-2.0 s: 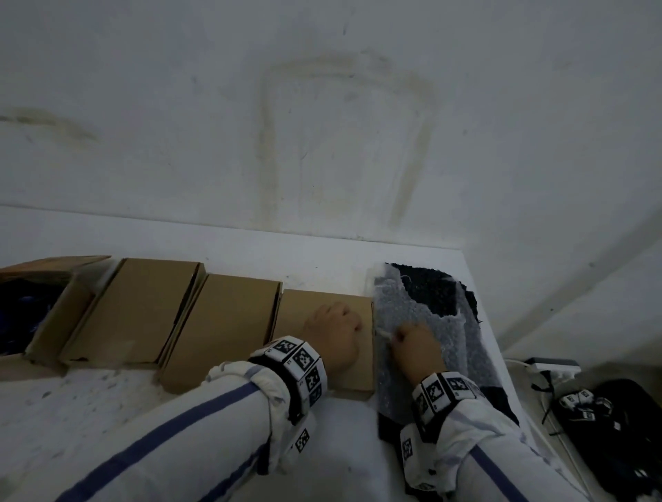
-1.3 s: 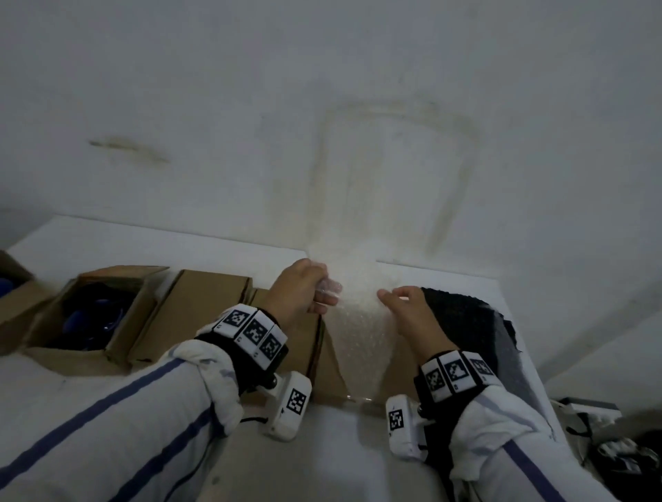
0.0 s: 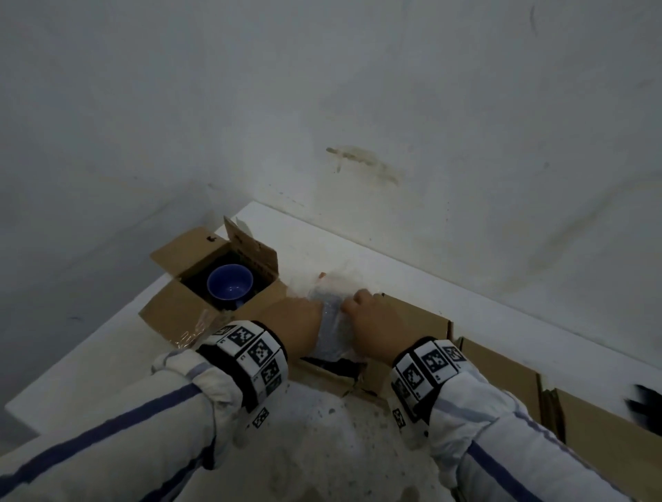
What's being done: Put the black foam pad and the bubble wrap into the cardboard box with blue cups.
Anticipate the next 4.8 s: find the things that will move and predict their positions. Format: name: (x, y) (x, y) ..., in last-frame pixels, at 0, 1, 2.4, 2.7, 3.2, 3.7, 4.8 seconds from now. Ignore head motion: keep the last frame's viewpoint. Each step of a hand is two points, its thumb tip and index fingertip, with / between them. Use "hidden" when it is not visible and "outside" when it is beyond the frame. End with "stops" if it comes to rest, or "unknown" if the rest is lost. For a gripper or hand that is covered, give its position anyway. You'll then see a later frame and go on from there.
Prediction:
clear bubble wrap sheet: (331, 319) (331, 347) (330, 340) (339, 338) (331, 332) stops
small black foam pad: (648, 407) (648, 407) (648, 407) (648, 407) (648, 407) (648, 407) (628, 432)
left hand: (307, 321)/(311, 313) (323, 336)/(333, 300) (318, 340)/(328, 298) (326, 324)/(331, 299) (567, 420)/(568, 412) outside outside
right hand: (353, 333)/(347, 310) (332, 348)/(336, 316) (331, 320)/(333, 317) (351, 306)/(349, 301) (596, 415)/(580, 413) outside outside

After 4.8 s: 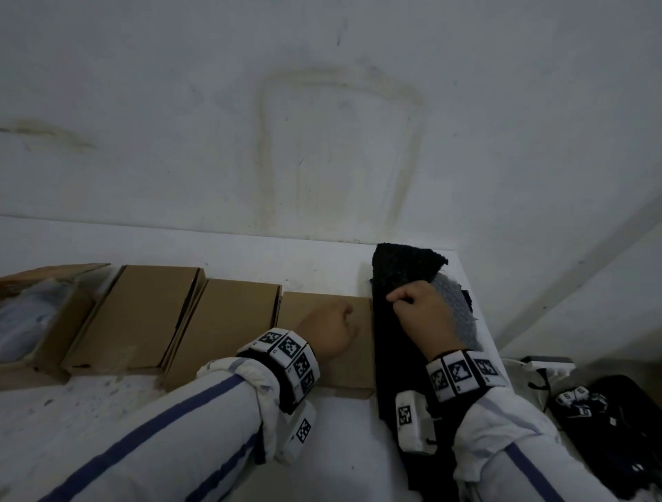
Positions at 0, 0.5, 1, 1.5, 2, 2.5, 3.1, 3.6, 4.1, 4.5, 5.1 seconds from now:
small black foam pad: (401, 305) (264, 285) outside outside (24, 310) (25, 317) (43, 323) (42, 326) (32, 322) stops
clear bubble wrap sheet: (458, 311) (458, 311) (458, 311) (458, 311) (458, 311) (458, 311) (458, 311) (458, 311) (458, 311) (458, 311) (438, 308)
left hand: (356, 320)/(351, 302) (236, 257)/(238, 265) outside outside outside/(17, 295) outside/(19, 301) (11, 327)/(30, 296) (6, 329)/(25, 292) (132, 296)/(143, 300) (331, 333)/(343, 319) (360, 326)/(361, 323)
right hand: (399, 304)/(388, 300) (283, 275)/(273, 242) outside (4, 338)/(22, 345) (30, 347)/(36, 295) (22, 334)/(36, 304) (37, 343)/(37, 294) (42, 324)/(47, 306) (149, 295)/(152, 292) (378, 324)/(370, 331) (403, 324)/(400, 334)

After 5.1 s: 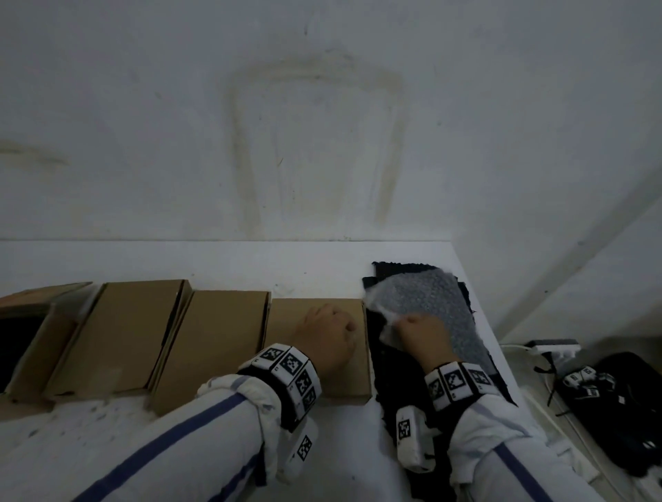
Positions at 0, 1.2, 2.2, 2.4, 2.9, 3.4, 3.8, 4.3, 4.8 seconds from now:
clear bubble wrap sheet: (429, 308) (47, 324) (27, 349) (32, 350) (35, 353) (31, 352) (26, 354) (33, 368) (27, 351)
left hand: (352, 330)/(353, 326) outside outside outside outside outside outside outside outside
right hand: (397, 323)/(394, 335) (82, 279)/(74, 270) (9, 353)/(28, 335) (5, 353)/(28, 345) (18, 350)/(30, 329) outside/(27, 365) outside/(9, 361) outside outside/(10, 356)

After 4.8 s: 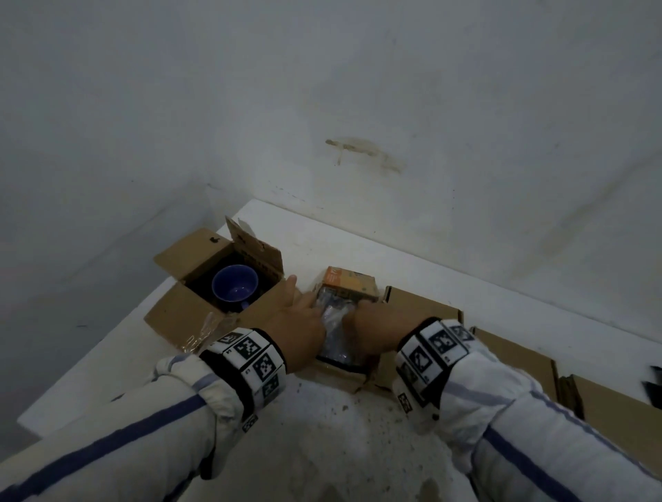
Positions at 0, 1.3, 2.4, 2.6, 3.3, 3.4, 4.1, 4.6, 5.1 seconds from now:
large black foam pad: outside outside (504, 399) (435, 378) (333, 320) (331, 314) (315, 312) (332, 289) (375, 274)
left hand: (313, 334)/(322, 319) outside (549, 335)/(552, 337) (468, 313)/(469, 317) (332, 260)/(346, 253) (324, 250)/(340, 239) (271, 212)/(275, 221) (265, 225)/(267, 217) (347, 251)/(345, 221)
right hand: (354, 344)/(354, 336) outside (652, 404)/(658, 399) (548, 380)/(549, 357) (366, 297)/(378, 307) (370, 302)/(383, 308) (388, 315)/(411, 291) (431, 276)/(420, 261) (449, 234)/(448, 226)

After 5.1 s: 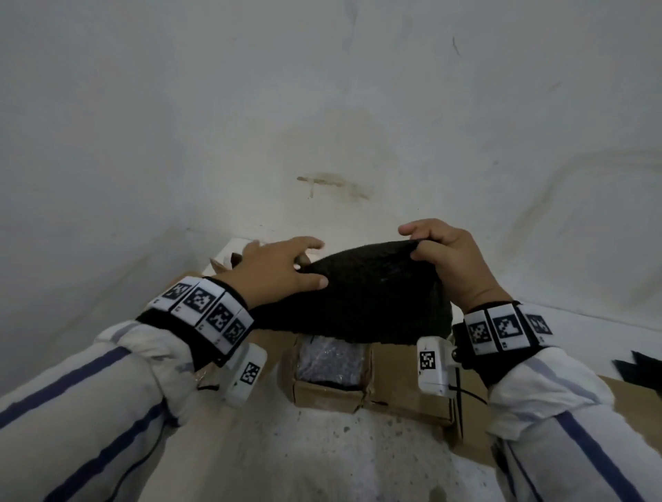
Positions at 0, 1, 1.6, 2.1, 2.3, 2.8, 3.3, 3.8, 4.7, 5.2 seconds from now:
large black foam pad: (357, 295) (355, 256) (333, 333) (335, 342) (335, 347) (333, 352) (336, 356) (335, 357) (336, 361) (324, 359)
left hand: (326, 276)/(322, 249) (307, 227)/(302, 246) (300, 338)/(304, 332) (318, 358)/(327, 322) (329, 357)/(328, 340) (321, 355)/(321, 332) (314, 349)/(328, 318) (307, 368)/(321, 329) (311, 362)/(323, 334) (307, 372)/(317, 320)
right hand: (412, 249)/(409, 243) (399, 250)/(401, 205) (356, 355)/(361, 355) (348, 374)/(344, 328) (342, 374)/(339, 338) (339, 352)/(341, 331) (348, 372)/(335, 324) (352, 376)/(345, 332) (356, 379)/(335, 325) (322, 363)/(318, 323)

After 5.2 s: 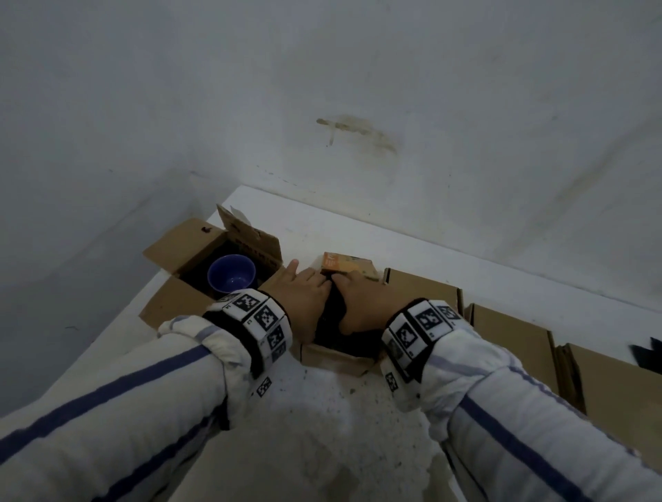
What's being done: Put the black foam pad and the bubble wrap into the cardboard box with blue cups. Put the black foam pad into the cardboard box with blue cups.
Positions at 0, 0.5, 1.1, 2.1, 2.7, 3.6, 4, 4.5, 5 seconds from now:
large black foam pad: (335, 321) (349, 325) (349, 325) (349, 325) hidden hidden hidden hidden hidden
small cardboard box with hinged lid: (341, 321) (341, 321) (348, 318) (348, 334) (348, 334) (349, 335) (348, 321) (350, 314) (353, 314)
left hand: (318, 334)/(332, 281) (319, 325)/(333, 276) (321, 331)/(334, 278) (319, 278)/(321, 297) (311, 341)/(311, 340) (327, 322)/(324, 296) (333, 300)/(326, 274) (340, 291)/(339, 271) (342, 270)/(344, 276)
right hand: (335, 326)/(332, 284) (381, 259)/(380, 265) (374, 273)/(385, 265) (383, 301)/(369, 292) (374, 344)/(379, 335) (384, 318)/(381, 312) (373, 301)/(373, 294) (361, 274)/(365, 267) (369, 269)/(371, 260)

